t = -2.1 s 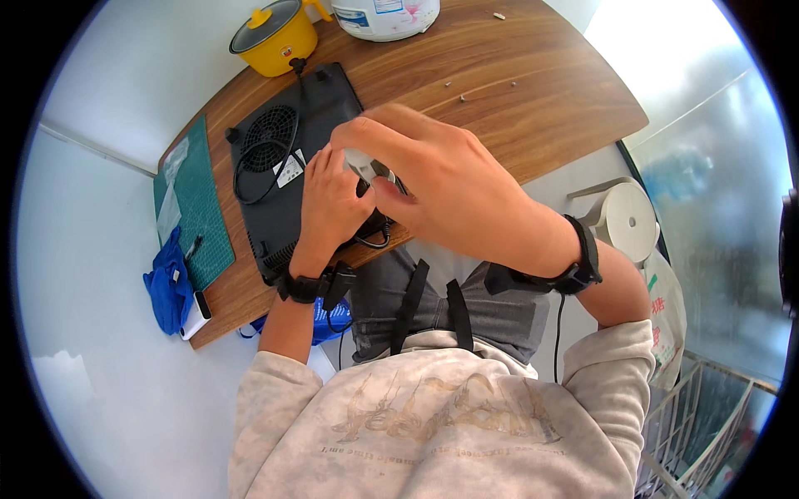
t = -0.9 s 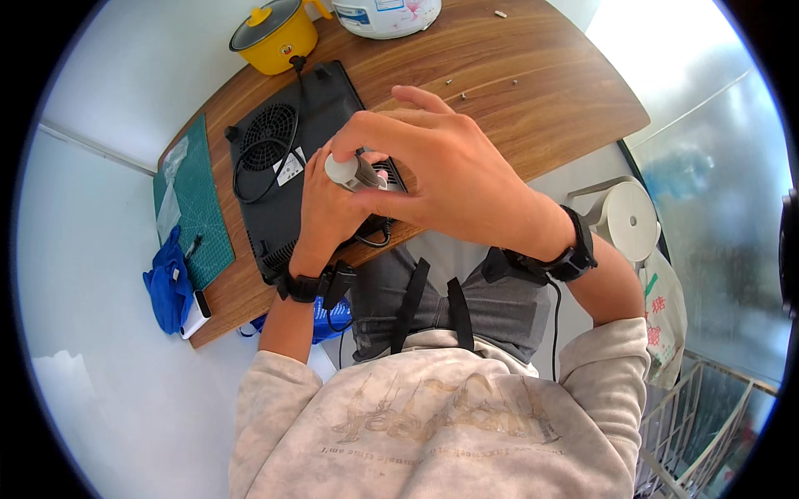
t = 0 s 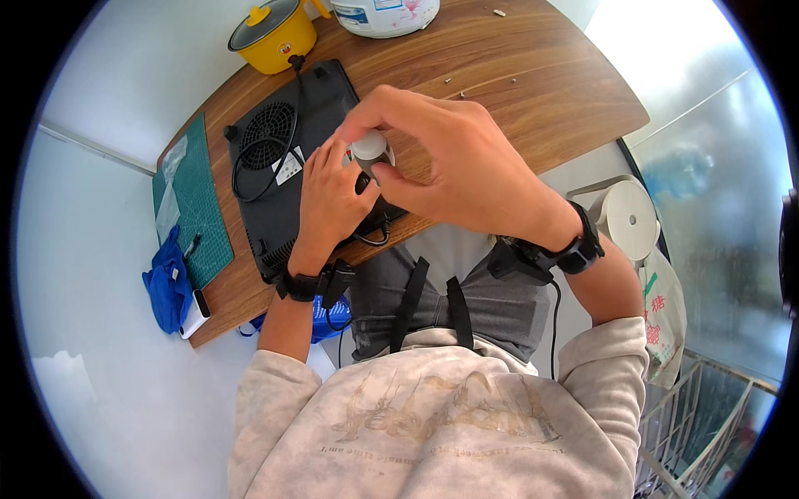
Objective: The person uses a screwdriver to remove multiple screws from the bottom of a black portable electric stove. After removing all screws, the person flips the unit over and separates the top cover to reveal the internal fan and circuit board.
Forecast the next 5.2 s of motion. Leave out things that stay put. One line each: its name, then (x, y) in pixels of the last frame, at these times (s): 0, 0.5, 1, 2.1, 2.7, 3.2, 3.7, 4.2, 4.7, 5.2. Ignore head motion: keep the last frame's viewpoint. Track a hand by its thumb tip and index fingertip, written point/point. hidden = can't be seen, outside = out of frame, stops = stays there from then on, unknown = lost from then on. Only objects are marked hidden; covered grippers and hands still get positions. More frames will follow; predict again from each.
screwdriver with gray and white handle: (373, 156) (369, 160) (378, 158) (457, 172) (472, 213) (474, 223) (450, 247) (455, 226) (474, 235) (473, 241)
left hand: (374, 183)/(361, 164) (376, 183)/(362, 163) (371, 181)/(363, 164) (377, 173)/(378, 155) (378, 173)/(379, 156) unknown
right hand: (369, 180)/(359, 147) (371, 181)/(362, 148) (373, 173)/(367, 142) (448, 186)/(469, 159) (481, 229)/(489, 205) (487, 243)/(489, 221) (477, 272)/(466, 257) (467, 240)/(476, 222) (479, 252)/(477, 225) (480, 254)/(473, 227)

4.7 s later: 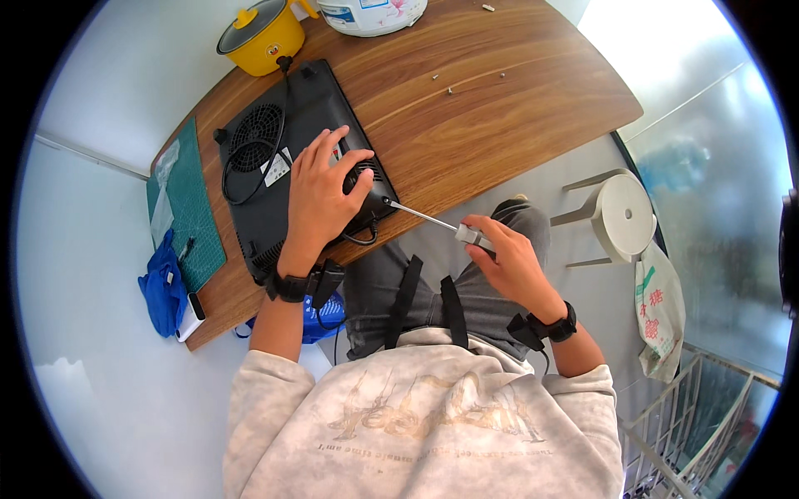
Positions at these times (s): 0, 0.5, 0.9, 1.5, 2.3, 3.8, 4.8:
screwdriver with gray and white handle: (464, 232) (463, 238) (464, 236) (466, 232) (460, 213) (459, 220) (454, 221)
right hand: (470, 249)/(468, 221) (471, 251)/(463, 224) (467, 251)/(463, 222) (475, 246)/(465, 216) (484, 232)/(443, 199) (473, 236)/(457, 212) (469, 235)/(453, 212)

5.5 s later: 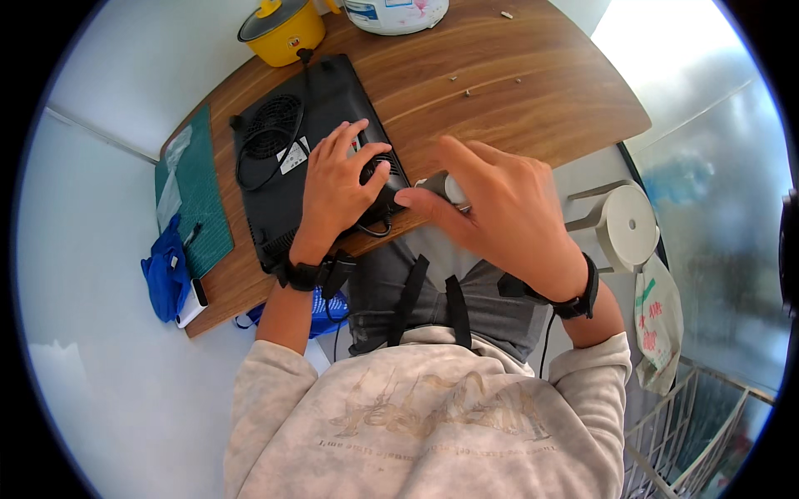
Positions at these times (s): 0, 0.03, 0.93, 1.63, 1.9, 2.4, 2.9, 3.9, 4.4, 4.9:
screwdriver with gray and white handle: (438, 187) (437, 183) (414, 189) (455, 190) (453, 188) (448, 190) (446, 189) (404, 159) (400, 158) (411, 216)
right hand: (426, 196)/(447, 171) (430, 192)/(450, 169) (423, 206)/(403, 171) (459, 201)/(474, 172) (459, 199)/(473, 174) (451, 201)/(468, 179) (446, 198)/(466, 175) (393, 187)/(395, 128) (399, 178)/(382, 134) (434, 257)/(414, 246)

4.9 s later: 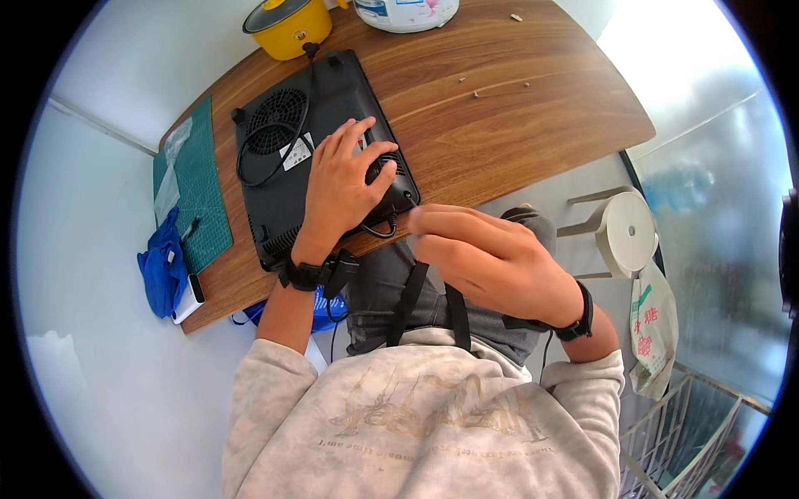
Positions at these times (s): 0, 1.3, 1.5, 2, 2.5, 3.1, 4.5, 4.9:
screwdriver with gray and white handle: (421, 218) (471, 238) (470, 237) (460, 230) (477, 238) (480, 241) (484, 229) (479, 224)
right hand: (442, 261)/(424, 249) (484, 263)/(481, 246) (483, 262)/(479, 244) (477, 260)/(467, 234) (481, 255)/(476, 226) (485, 254)/(479, 232) (493, 244)/(487, 221) (496, 239)/(483, 219)

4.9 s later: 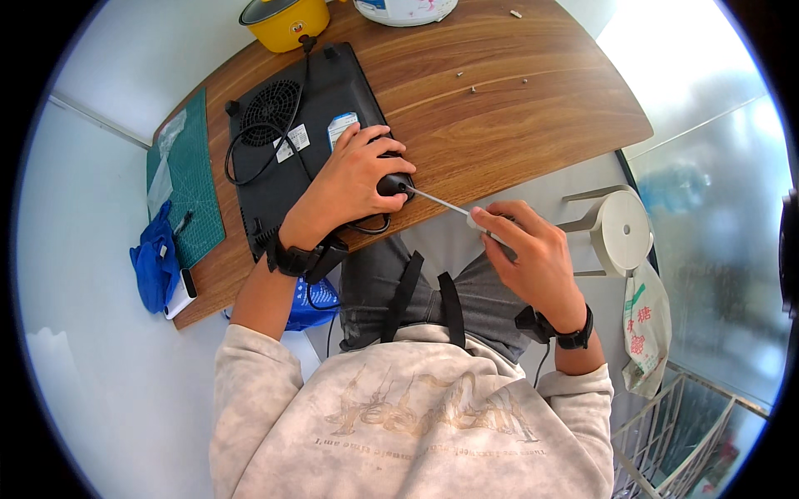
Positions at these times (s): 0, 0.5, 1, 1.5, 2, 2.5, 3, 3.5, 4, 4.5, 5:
screwdriver with gray and white handle: (474, 220) (447, 184) (407, 138) (387, 156) (382, 159) (399, 145) (419, 134) (442, 134) (419, 134) (377, 158) (404, 147)
right hand: (491, 235)/(479, 215) (421, 196)/(412, 172) (395, 149)/(402, 109) (394, 161)/(358, 126) (380, 161)/(357, 130) (420, 147)/(392, 117) (407, 132)/(426, 91) (417, 123)/(465, 84) (409, 133)/(421, 87) (375, 169)/(353, 136) (402, 164)/(392, 121)

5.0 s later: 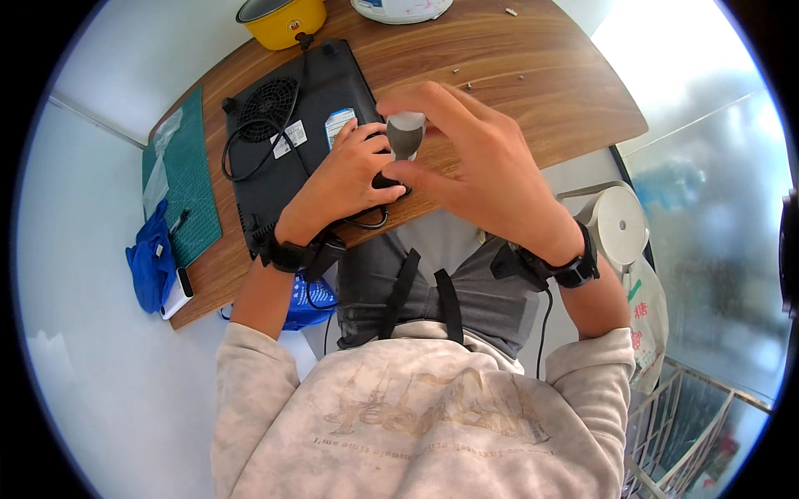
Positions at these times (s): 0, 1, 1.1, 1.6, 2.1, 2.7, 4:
screwdriver with gray and white handle: (404, 140) (467, 171) (463, 171) (421, 196) (476, 225) (463, 225) (470, 224)
left hand: (399, 191)/(396, 166) (377, 164)/(365, 156) (377, 165)/(365, 155) (378, 164)/(365, 153) (376, 164)/(360, 158) (382, 196)/(384, 184) (389, 227)/(389, 206)
right hand: (402, 157)/(392, 114) (465, 176)/(488, 141) (462, 178)/(477, 144) (422, 209)/(413, 184) (486, 247)/(490, 223) (465, 238)/(465, 228) (476, 238)/(479, 230)

